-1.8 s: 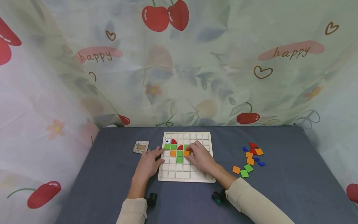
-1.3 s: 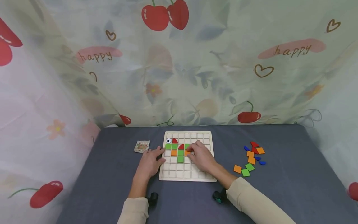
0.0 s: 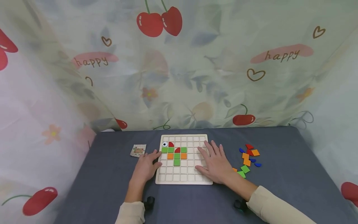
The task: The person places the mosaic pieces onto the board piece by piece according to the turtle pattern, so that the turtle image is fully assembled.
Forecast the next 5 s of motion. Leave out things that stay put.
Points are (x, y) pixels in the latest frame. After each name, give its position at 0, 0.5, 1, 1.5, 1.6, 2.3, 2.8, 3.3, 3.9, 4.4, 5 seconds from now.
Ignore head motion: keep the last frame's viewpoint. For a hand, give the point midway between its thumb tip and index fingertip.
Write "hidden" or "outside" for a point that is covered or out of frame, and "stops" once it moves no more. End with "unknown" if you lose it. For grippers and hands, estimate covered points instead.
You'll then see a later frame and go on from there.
orange square tile: (235, 170) (235, 170) (235, 170) (233, 170) (233, 170) (215, 164) (200, 162) (184, 163) stops
right hand: (196, 155) (211, 157) (227, 164) (229, 169) (229, 168) (213, 163) (198, 161) (183, 162) stops

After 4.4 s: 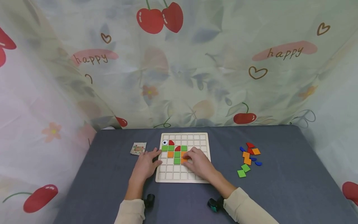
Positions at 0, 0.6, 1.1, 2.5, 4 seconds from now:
right hand: (183, 159) (185, 160) (197, 156) (243, 143) (248, 144)

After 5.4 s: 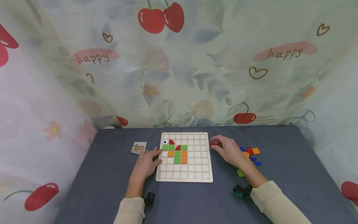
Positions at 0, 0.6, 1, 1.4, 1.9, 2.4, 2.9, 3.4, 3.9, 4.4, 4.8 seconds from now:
red quarter-circle tile: (215, 144) (191, 150) (175, 158) (169, 159) stops
right hand: (210, 143) (187, 152) (175, 156) (170, 156) (171, 157) (170, 159) (170, 157) (181, 153) (203, 150) (222, 150) (237, 146)

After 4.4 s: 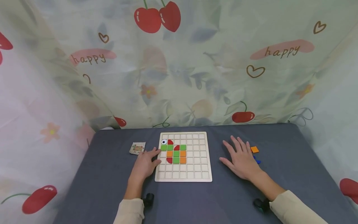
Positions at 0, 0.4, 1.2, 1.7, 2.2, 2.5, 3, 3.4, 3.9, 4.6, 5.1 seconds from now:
orange square tile: (244, 153) (244, 153) (244, 153) (245, 153) (233, 149) (222, 147) (205, 146) (192, 145) (189, 147) stops
right hand: (221, 149) (235, 145) (241, 153) (241, 152) (230, 149) (220, 145) (204, 143) (193, 143) (189, 144) (189, 146) (194, 147)

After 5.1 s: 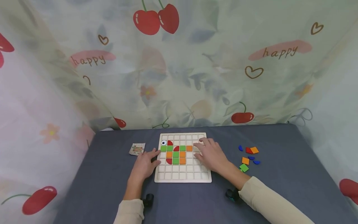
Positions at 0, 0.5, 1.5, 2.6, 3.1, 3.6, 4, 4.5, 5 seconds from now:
red quarter-circle tile: (248, 151) (248, 151) (248, 151) (244, 146) (229, 145) (212, 145) (201, 147) (196, 147) (196, 147)
right hand: (194, 148) (207, 147) (239, 146) (240, 146) (225, 144) (208, 145) (197, 148) (192, 147) (193, 147)

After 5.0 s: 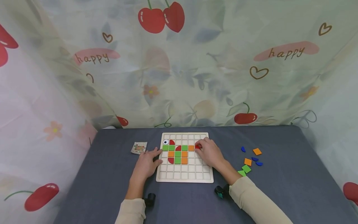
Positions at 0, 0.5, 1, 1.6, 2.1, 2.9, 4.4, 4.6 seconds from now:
small blue tile: (243, 149) (243, 149) (243, 149) (243, 149) (243, 149) (245, 150) (214, 151) (209, 151)
right hand: (195, 147) (196, 148) (203, 147) (221, 145) (237, 146) (242, 149) (211, 149) (207, 150)

